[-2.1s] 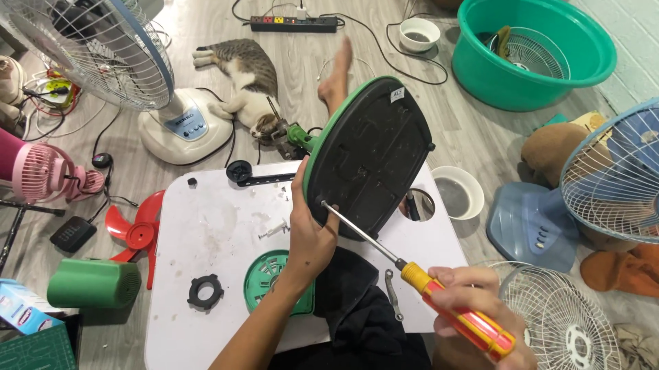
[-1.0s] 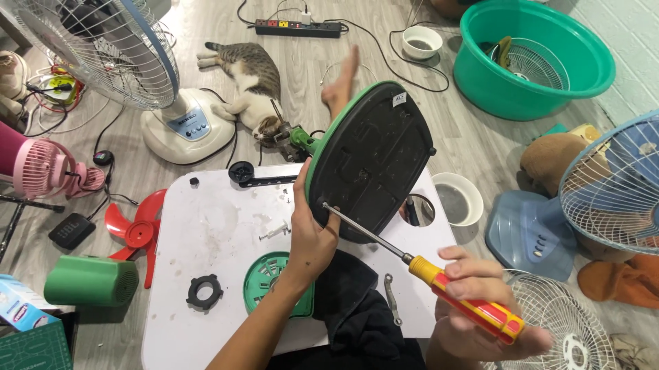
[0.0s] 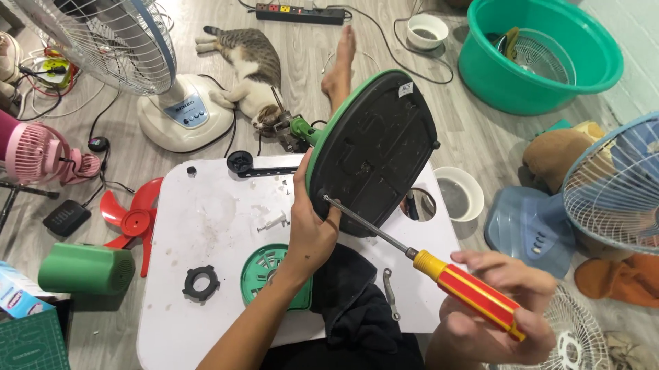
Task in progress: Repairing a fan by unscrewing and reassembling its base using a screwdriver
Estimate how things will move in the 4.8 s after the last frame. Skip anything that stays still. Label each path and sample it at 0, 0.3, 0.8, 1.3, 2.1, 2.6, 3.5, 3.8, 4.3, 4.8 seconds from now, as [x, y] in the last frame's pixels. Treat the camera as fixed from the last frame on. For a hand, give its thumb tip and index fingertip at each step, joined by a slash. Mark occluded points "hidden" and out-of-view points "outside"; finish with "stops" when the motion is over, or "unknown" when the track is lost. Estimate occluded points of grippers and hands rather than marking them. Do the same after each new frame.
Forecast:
red and yellow screwdriver: [428, 264] [429, 260] [424, 264] [418, 276] [425, 268] [423, 269] [423, 283] [433, 268] [438, 264] [449, 249]
right hand: [456, 313]/[521, 315] [454, 297]/[523, 306] [447, 309]/[517, 299] [442, 317]/[506, 353] [454, 310]/[526, 330] [453, 321]/[495, 340] [451, 346]/[470, 306] [479, 331]/[522, 313] [479, 313]/[544, 312] [487, 287]/[581, 292]

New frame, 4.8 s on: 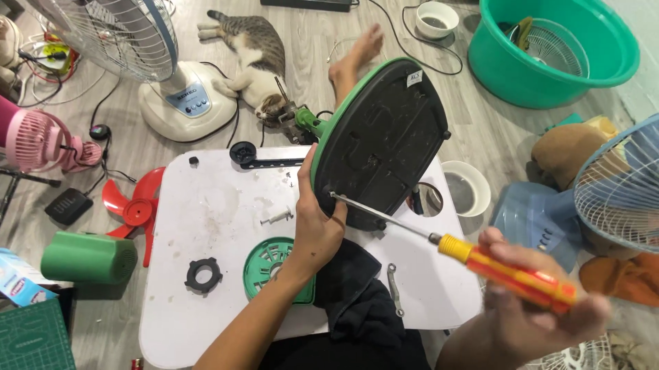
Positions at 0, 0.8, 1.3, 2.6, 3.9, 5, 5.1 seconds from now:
green fan with black base plate: [378, 142] [380, 143] [379, 150] [374, 152] [371, 155] [375, 155] [377, 154]
red and yellow screwdriver: [455, 249] [445, 262] [441, 265] [399, 263] [386, 258] stops
left hand: [340, 203]/[316, 147] [342, 200]/[315, 147] [340, 203]/[316, 148] [330, 203]/[314, 142] [305, 202]/[318, 182] [297, 198]/[311, 189] [297, 195]/[310, 186]
right hand: [493, 289]/[595, 300] [555, 332]/[506, 300] [478, 314]/[534, 320] [438, 260]/[439, 244] [384, 73]/[392, 87] [390, 75]/[402, 93] [394, 76]/[407, 95]

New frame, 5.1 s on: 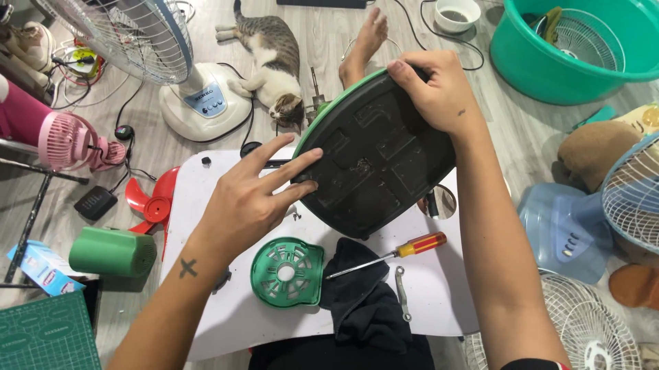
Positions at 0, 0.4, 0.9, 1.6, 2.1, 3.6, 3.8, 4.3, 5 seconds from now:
green fan with black base plate: [377, 151] [367, 161] [372, 165] [390, 164] [387, 165] [384, 170] stops
left hand: [296, 196]/[308, 186] [287, 157]/[305, 152] [303, 135]/[298, 140] [324, 126]/[317, 141] [325, 119]/[317, 137] [315, 138]/[310, 134] [311, 136]/[306, 136] [323, 117]/[323, 147] [316, 128]/[309, 124]
right hand: [393, 67]/[408, 87] [424, 92]/[424, 108] [454, 124]/[440, 142] [472, 146]/[458, 152] [468, 145]/[455, 152] stops

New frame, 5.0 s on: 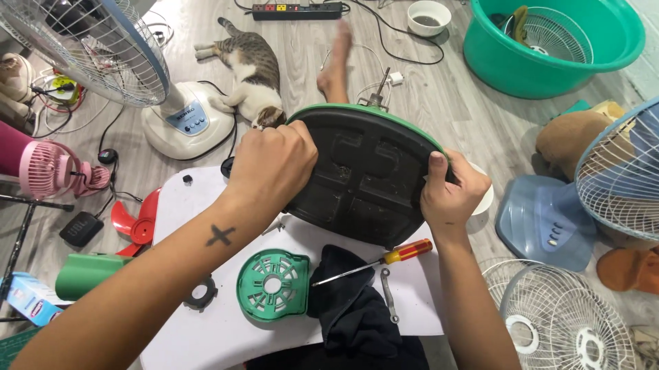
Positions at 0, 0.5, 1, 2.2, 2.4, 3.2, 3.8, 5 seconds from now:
left hand: [291, 138]/[283, 135] [292, 130]/[296, 155] [288, 140]/[281, 145] [293, 135]/[287, 156] [297, 127]/[299, 157] [288, 138]/[281, 145] [289, 135]/[280, 136] [274, 135]/[281, 153]
right hand: [438, 149]/[425, 155] [438, 149]/[425, 155] [437, 150]/[425, 156] [435, 150]/[423, 154] [437, 151]/[426, 153] [444, 157]/[440, 164] [453, 154]/[454, 183] [443, 154]/[446, 182]

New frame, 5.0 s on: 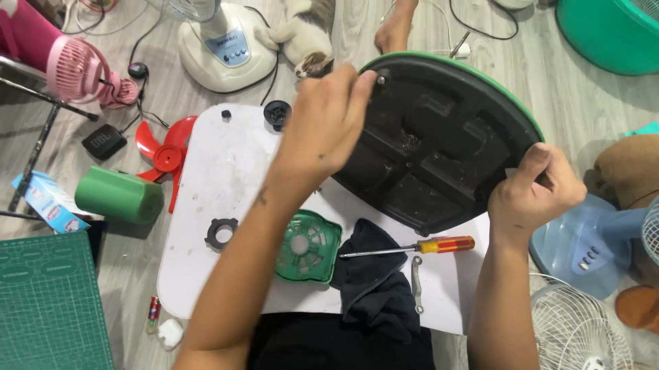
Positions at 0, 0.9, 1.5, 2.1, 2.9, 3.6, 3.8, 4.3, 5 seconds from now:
green fan with black base plate: [432, 142] [438, 145] [427, 149] [428, 143] [427, 143] [426, 144] [422, 142] stops
left hand: [370, 78]/[364, 103] [370, 73]/[367, 66] [368, 93]/[357, 96] [373, 78]/[358, 94] [370, 78]/[356, 84] [378, 80]/[355, 81] [359, 84]/[351, 76] [366, 84]/[349, 88] [343, 85]/[350, 77]
right hand: [545, 145]/[528, 176] [538, 144]/[518, 153] [527, 143]/[507, 142] stops

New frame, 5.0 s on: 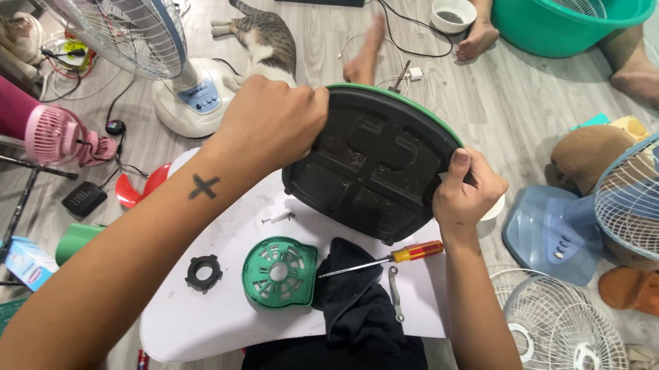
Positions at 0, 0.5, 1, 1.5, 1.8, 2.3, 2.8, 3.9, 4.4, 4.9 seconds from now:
left hand: [296, 117]/[302, 109] [316, 108]/[302, 124] [307, 118]/[299, 115] [314, 124]/[301, 126] [317, 107]/[306, 130] [304, 113]/[302, 111] [310, 116]/[304, 125] [306, 113]/[305, 111] [314, 103]/[305, 124] [304, 104]/[310, 123]

